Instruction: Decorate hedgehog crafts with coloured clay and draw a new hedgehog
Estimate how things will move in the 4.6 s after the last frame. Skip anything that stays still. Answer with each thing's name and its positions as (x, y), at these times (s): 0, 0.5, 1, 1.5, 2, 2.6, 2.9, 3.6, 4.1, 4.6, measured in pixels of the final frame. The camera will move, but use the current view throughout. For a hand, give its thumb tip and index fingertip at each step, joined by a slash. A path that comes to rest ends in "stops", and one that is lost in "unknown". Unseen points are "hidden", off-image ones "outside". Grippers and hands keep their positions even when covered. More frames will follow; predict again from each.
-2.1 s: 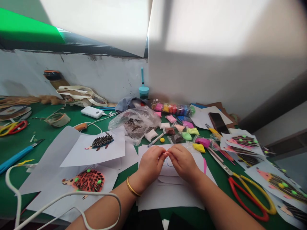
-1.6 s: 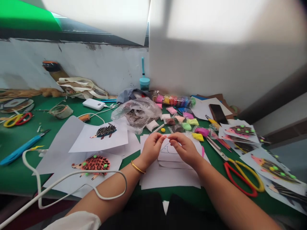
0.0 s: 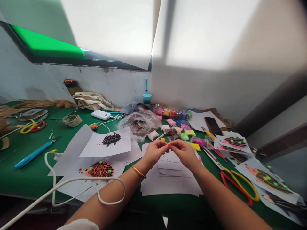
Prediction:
small piece of peach-pink clay: (169, 145) (167, 147) (168, 148) (166, 148) (167, 150) (166, 149) (165, 148) (167, 148) (162, 144) (160, 143)
left hand: (171, 145)/(169, 147) (169, 147)/(168, 149) (168, 150)/(169, 148) (169, 148)/(168, 151) (170, 151)/(168, 152) (168, 150)/(167, 151) (165, 146)/(164, 145) (166, 149)/(167, 148) (162, 143)/(162, 146) (161, 140)/(160, 143)
right hand: (169, 146)/(168, 146) (170, 150)/(167, 150) (169, 148)/(168, 151) (167, 152)/(164, 147) (167, 152)/(166, 154) (166, 151)/(164, 148) (167, 149)/(165, 151) (167, 149)/(166, 152) (176, 142)/(172, 145) (187, 137)/(183, 139)

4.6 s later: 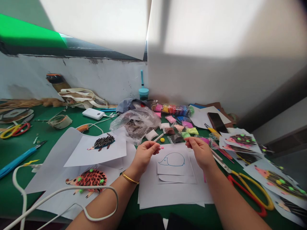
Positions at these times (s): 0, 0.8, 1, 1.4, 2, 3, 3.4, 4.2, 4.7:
small piece of peach-pink clay: (159, 147) (159, 148) (157, 147) (157, 151) (153, 160) stops
white marker pen with blue end: (158, 138) (158, 138) (158, 138) (158, 138) (149, 143) (228, 171) (195, 171) (183, 174) (183, 174)
left hand: (160, 144)/(159, 146) (160, 145)/(159, 148) (158, 143)/(157, 144) (158, 153)/(157, 153) (152, 150)/(150, 144) (170, 174)/(165, 182) (178, 196)/(180, 188) (175, 197)/(177, 189) (175, 197)/(177, 189)
right hand: (190, 138)/(184, 139) (193, 138)/(188, 137) (214, 136)/(208, 135) (197, 149)/(194, 149) (155, 139)/(155, 140) (213, 160)/(216, 171) (186, 165)/(184, 161) (181, 170)/(181, 172) (181, 170)/(181, 174)

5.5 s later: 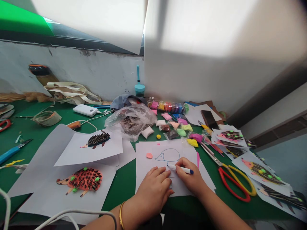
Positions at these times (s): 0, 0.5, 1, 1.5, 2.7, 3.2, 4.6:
white marker pen with blue end: (181, 169) (181, 169) (182, 169) (183, 168) (187, 167) stops
right hand: (177, 166)/(177, 169) (177, 167)/(178, 170) (178, 167)/(179, 169) (179, 165)/(180, 169) (183, 164)/(183, 167) (183, 163)/(184, 166) (185, 165)/(185, 168)

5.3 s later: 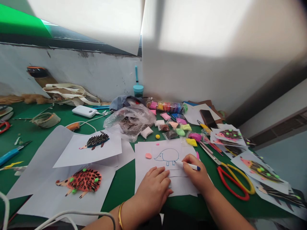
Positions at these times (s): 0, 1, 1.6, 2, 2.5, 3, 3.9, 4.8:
small piece of peach-pink clay: (148, 155) (148, 155) (148, 155) (148, 155) (148, 155) (149, 150) (158, 144) (158, 145)
white marker pen with blue end: (188, 165) (192, 164) (192, 174) (186, 173) (185, 158) (158, 133) stops
small paper with blue hedgehog outline: (167, 157) (168, 157) (169, 159) (169, 159) (169, 159) (169, 159) (168, 160) (164, 163)
left hand: (171, 191)/(171, 183) (170, 190)/(171, 184) (171, 182)/(167, 183) (173, 181)/(166, 180) (175, 162)/(169, 169) (151, 152)/(151, 150) (161, 146)/(160, 148) (160, 146)/(159, 146)
right hand: (184, 162)/(184, 166) (187, 160)/(186, 160) (193, 164)/(188, 171) (185, 165)/(179, 171) (185, 147)/(180, 155) (165, 137)/(159, 134) (173, 150)/(168, 148) (174, 144)/(169, 143)

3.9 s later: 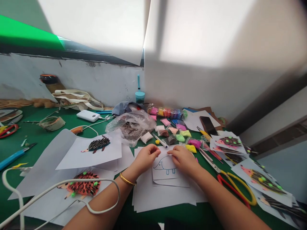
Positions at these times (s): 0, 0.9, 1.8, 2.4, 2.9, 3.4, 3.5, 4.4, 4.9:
small piece of peach-pink clay: (157, 149) (157, 151) (163, 155) (161, 153) (163, 156) stops
right hand: (173, 156)/(167, 153) (173, 150)/(169, 149) (164, 155)/(164, 158) (162, 156)/(162, 159) (162, 158)/(161, 161) (162, 158)/(162, 163) (161, 159)/(162, 164) (163, 158)/(163, 162) (162, 157)/(162, 161)

